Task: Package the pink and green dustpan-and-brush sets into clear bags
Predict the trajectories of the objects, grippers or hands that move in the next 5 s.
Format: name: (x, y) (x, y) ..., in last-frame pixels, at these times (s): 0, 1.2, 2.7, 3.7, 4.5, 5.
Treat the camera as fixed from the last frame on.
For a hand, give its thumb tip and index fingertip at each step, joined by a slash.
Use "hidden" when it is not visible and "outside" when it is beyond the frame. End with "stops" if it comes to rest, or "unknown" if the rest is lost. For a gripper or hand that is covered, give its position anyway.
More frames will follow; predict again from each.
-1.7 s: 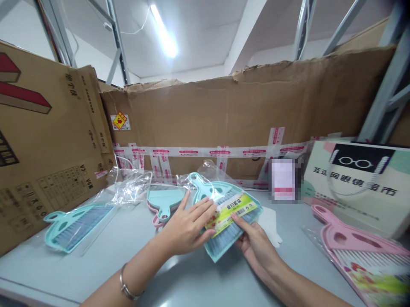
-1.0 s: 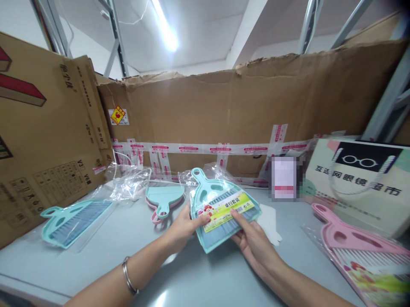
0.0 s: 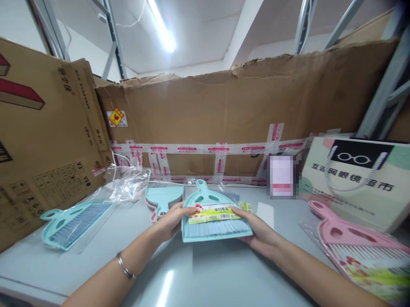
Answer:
green dustpan-and-brush set with label: (213, 215) (211, 197) (214, 186) (215, 196) hidden hidden
clear plastic bag: (211, 207) (211, 196) (214, 191) (215, 198) hidden hidden
left hand: (200, 209)/(199, 207) (198, 205)/(199, 203) (191, 209)/(190, 183) (198, 206)/(199, 197) (180, 185)/(197, 194) (190, 193)/(197, 197)
right hand: (228, 209)/(224, 208) (230, 206)/(229, 207) (235, 203)/(240, 203) (231, 205)/(229, 192) unknown

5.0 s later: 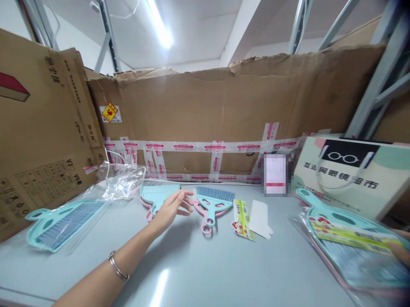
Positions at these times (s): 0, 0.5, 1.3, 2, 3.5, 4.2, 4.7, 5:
green dustpan: (156, 195) (160, 191) (207, 204) (208, 223) (212, 230) (215, 235) (213, 233) (212, 232)
green brush: (213, 202) (213, 202) (213, 202) (213, 202) (213, 222) (215, 227) (213, 225) (212, 224)
left hand: (186, 191)/(193, 195) (168, 199)/(168, 204) (180, 200)/(183, 204) (193, 201)/(197, 198) (200, 202)/(205, 195) (204, 206)/(209, 200) (203, 205)/(209, 197) (202, 204)/(207, 197)

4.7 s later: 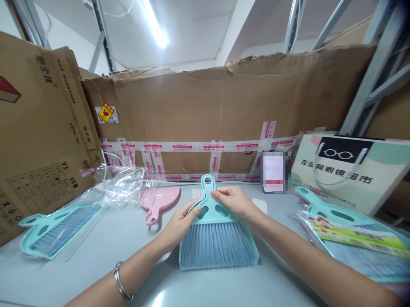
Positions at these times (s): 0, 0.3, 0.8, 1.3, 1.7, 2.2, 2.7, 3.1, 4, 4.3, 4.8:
green dustpan: (216, 234) (215, 232) (207, 226) (207, 225) (207, 224) (205, 214) (203, 212) (205, 203) (219, 205) (217, 209) (209, 225)
green brush: (215, 225) (214, 224) (206, 218) (206, 217) (206, 215) (204, 207) (203, 201) (202, 194) (216, 196) (213, 200) (205, 214)
yellow-green label card with white back: (260, 206) (260, 206) (260, 206) (258, 213) (253, 205) (232, 212) (203, 220) (208, 204) (224, 206) (222, 210) (215, 224)
clear plastic bag: (123, 186) (123, 186) (123, 186) (123, 186) (123, 186) (123, 186) (123, 186) (123, 186) (123, 186) (122, 183) (181, 176)
left hand: (204, 206)/(209, 198) (203, 205)/(207, 197) (195, 200)/(199, 196) (195, 200)/(199, 196) (196, 202)/(197, 197) (194, 198)/(198, 204) (201, 210)/(201, 205) (197, 205)/(196, 197) (159, 184)/(153, 174) (133, 193)/(134, 194) (171, 187)/(173, 188)
right hand: (206, 194)/(211, 203) (214, 185)/(213, 196) (255, 207)/(257, 198) (275, 233)/(264, 227) (260, 208)/(256, 205) (234, 199)/(227, 199) (206, 210)/(207, 213) (238, 191)/(252, 184) (223, 209)/(224, 195) (223, 212)/(223, 199) (216, 222)/(215, 211)

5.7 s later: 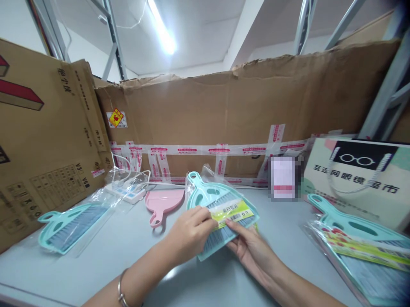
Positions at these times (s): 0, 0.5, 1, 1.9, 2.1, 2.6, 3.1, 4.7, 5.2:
green dustpan: (221, 213) (223, 206) (216, 202) (217, 199) (218, 198) (218, 195) (213, 195) hidden hidden
green brush: (217, 204) (221, 197) (215, 194) (216, 193) (216, 191) (217, 188) (213, 187) hidden hidden
yellow-green label card with white back: (227, 213) (229, 207) (220, 201) (222, 201) (223, 201) (223, 199) (217, 200) hidden hidden
clear plastic bag: (211, 194) (216, 192) (212, 194) (217, 201) (217, 203) (217, 199) (212, 198) hidden hidden
left hand: (209, 221)/(214, 225) (215, 220)/(213, 213) (203, 214)/(201, 212) (205, 214)/(202, 219) (204, 209)/(201, 216) (203, 210)/(203, 203) (193, 200)/(184, 183) (198, 202)/(200, 196) (195, 199)/(197, 195)
right hand: (225, 218)/(225, 206) (229, 209)/(230, 200) (234, 206)/(236, 200) (231, 208)/(232, 208) (234, 209)/(235, 205) (233, 207)/(232, 203) (234, 204)/(236, 192) unknown

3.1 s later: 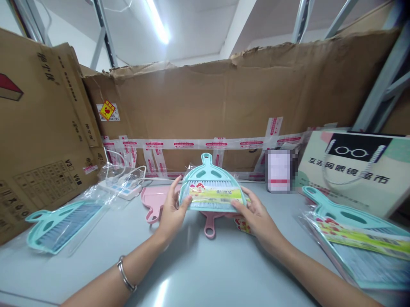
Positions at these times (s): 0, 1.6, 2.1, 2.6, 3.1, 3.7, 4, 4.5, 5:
green dustpan: (211, 189) hidden hidden (353, 232) stops
green brush: (211, 182) hidden hidden (346, 221) stops
yellow-green label card with white back: (215, 194) hidden hidden (371, 246) stops
clear plastic bag: (211, 192) hidden hidden (350, 236) stops
pink brush with white bristles: (210, 218) (210, 218) (210, 218) (212, 206) (210, 203) (233, 189) (232, 196) (248, 201) (225, 223)
pink dustpan: (156, 198) (156, 198) (156, 198) (156, 198) (156, 198) (160, 193) (163, 195) (165, 201) (197, 216)
left hand: (191, 195)/(181, 178) (195, 196)/(198, 190) (192, 194)/(195, 190) (210, 235)/(211, 230) (205, 224)/(205, 229) (178, 200)/(175, 192) (169, 203)/(164, 208) (149, 185)/(152, 186) (192, 194)/(198, 192)

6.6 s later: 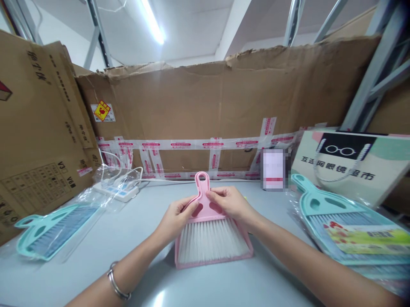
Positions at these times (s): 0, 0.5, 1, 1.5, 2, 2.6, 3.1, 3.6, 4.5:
pink brush with white bristles: (209, 221) (203, 234) (203, 235) (203, 236) (206, 234) (205, 235) (206, 232) (197, 214) (196, 208)
pink dustpan: (210, 230) (206, 244) (206, 246) (206, 247) (208, 244) (208, 245) (208, 243) (199, 224) (198, 216)
yellow-green label card: (242, 207) (242, 207) (242, 207) (242, 207) (242, 207) (242, 207) (242, 207) (243, 215) (244, 186)
left hand: (200, 201)/(206, 205) (198, 197)/(200, 196) (199, 200)/(199, 203) (201, 201)/(199, 205) (205, 207)/(206, 206) (204, 207)/(205, 213) (204, 208)/(207, 205) (192, 201)/(194, 203) (186, 193)/(189, 199)
right hand: (204, 191)/(211, 204) (197, 201)/(208, 212) (200, 207)/(205, 217) (205, 208)/(209, 219) (201, 207)/(198, 211) (199, 203)/(202, 211) (201, 203)/(200, 207) (237, 197)/(245, 189) (245, 174)/(247, 178)

